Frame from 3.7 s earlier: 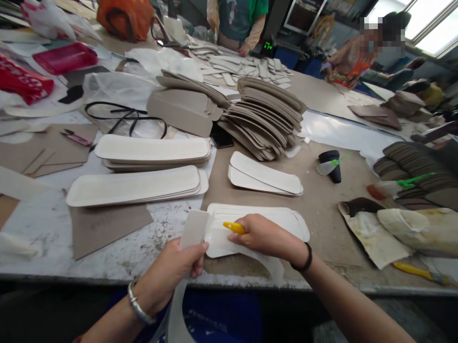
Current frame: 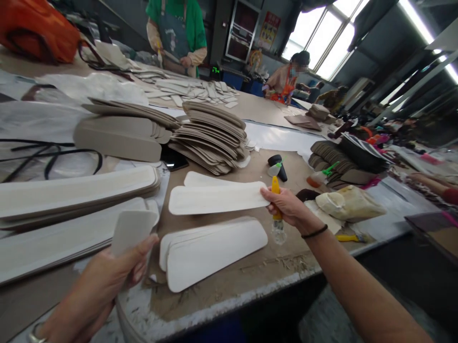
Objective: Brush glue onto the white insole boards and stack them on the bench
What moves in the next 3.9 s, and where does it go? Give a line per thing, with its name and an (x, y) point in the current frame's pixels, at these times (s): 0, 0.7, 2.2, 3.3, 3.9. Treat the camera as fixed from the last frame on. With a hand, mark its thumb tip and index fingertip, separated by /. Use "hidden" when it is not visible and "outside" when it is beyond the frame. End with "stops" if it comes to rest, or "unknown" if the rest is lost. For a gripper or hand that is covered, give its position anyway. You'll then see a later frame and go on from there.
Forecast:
yellow-handled glue brush: (276, 208) (241, 249) (216, 309) (200, 310) (279, 252)
bunch of pale fabric strips: (129, 250) (147, 298) (144, 287) outside outside
pale fabric strip: hidden hidden hidden (170, 287) (271, 312)
left hand: (161, 237)/(134, 275) (177, 279)/(161, 317) (173, 283)/(156, 312) (165, 328)/(176, 335) (150, 321)/(154, 330)
right hand: (258, 190)/(268, 199) (247, 229)/(235, 241) (205, 310)/(197, 306) (174, 284)/(188, 285) (245, 256)/(257, 257)

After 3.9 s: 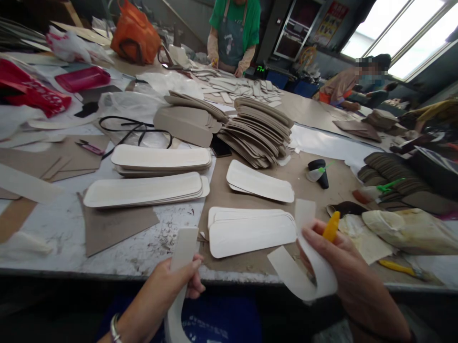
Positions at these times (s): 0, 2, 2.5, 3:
yellow-handled glue brush: (329, 236) hidden (290, 240) (285, 236)
bunch of pale fabric strips: (180, 272) hidden (195, 230) (197, 233)
pale fabric strip: (315, 281) hidden (239, 236) (238, 237)

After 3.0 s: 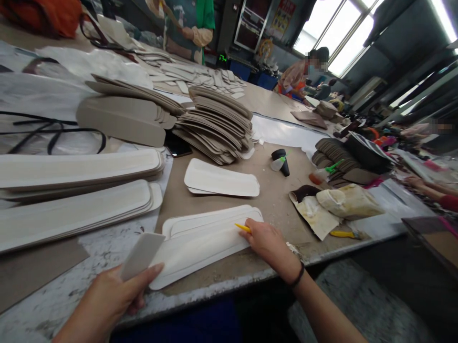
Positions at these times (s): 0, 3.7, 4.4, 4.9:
yellow-handled glue brush: (252, 232) (288, 199) (208, 239) (270, 228)
bunch of pale fabric strips: (140, 260) hidden (145, 269) (149, 260)
white insole board: (204, 251) (235, 183) (214, 174) (214, 174)
pale fabric strip: (200, 248) (235, 183) (214, 174) (214, 174)
right hand: (242, 231)/(246, 232) (270, 172)/(280, 190) (209, 226)/(209, 234) (265, 223)/(266, 227)

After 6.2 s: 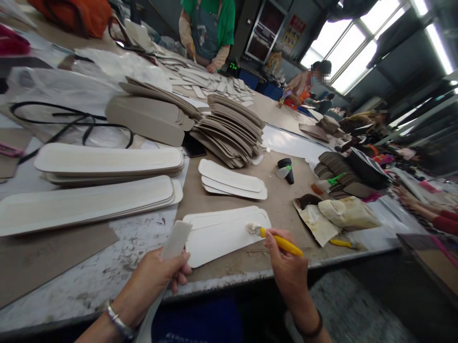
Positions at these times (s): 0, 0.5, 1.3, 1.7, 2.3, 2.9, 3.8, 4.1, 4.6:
yellow-handled glue brush: (275, 239) (276, 236) (216, 260) (219, 271) (235, 265) (235, 239) (202, 236) (204, 234) (201, 237)
bunch of pale fabric strips: (170, 255) (172, 256) (173, 289) (173, 284) (178, 281) (165, 267) (167, 264) (167, 263) (170, 257)
pale fabric strip: hidden hidden hidden hidden (206, 274) (221, 253) stops
left hand: (196, 250)/(189, 267) (196, 253)/(187, 269) (208, 282)/(203, 302) (208, 266)/(206, 267) (209, 277)/(206, 273) (193, 250)/(181, 270) (196, 247)/(183, 264) (195, 247)/(178, 264) (197, 247)/(181, 267)
right hand: (268, 233)/(265, 233) (269, 231)/(268, 232) (187, 262)/(195, 270) (191, 258)/(203, 263) (230, 237)/(226, 241) (220, 244)/(231, 250) (201, 240)/(201, 239) (200, 239)/(201, 241) (199, 244)/(200, 241)

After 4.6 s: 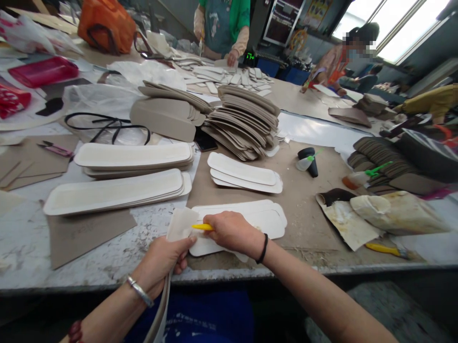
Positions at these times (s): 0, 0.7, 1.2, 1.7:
yellow-handled glue brush: (208, 228) (278, 223) (275, 224) (274, 224)
pale fabric strip: (225, 246) (231, 233) stops
left hand: (201, 236)/(185, 254) (200, 240)/(190, 264) (202, 237)/(188, 262) (203, 238)/(191, 259)
right hand: (205, 234)/(207, 232) (272, 223)/(274, 225) stops

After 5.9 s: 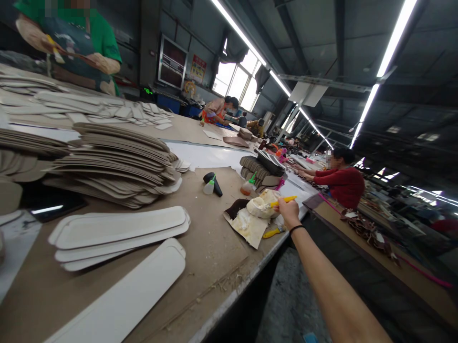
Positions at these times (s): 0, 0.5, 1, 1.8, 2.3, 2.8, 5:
yellow-handled glue brush: (282, 202) (271, 207) outside (164, 278) (168, 282) outside (161, 320)
right hand: (277, 196)/(273, 197) (265, 206)/(274, 212) (85, 333)/(98, 328) (156, 275)/(164, 273) (164, 286)/(155, 282) outside (123, 294)/(151, 288)

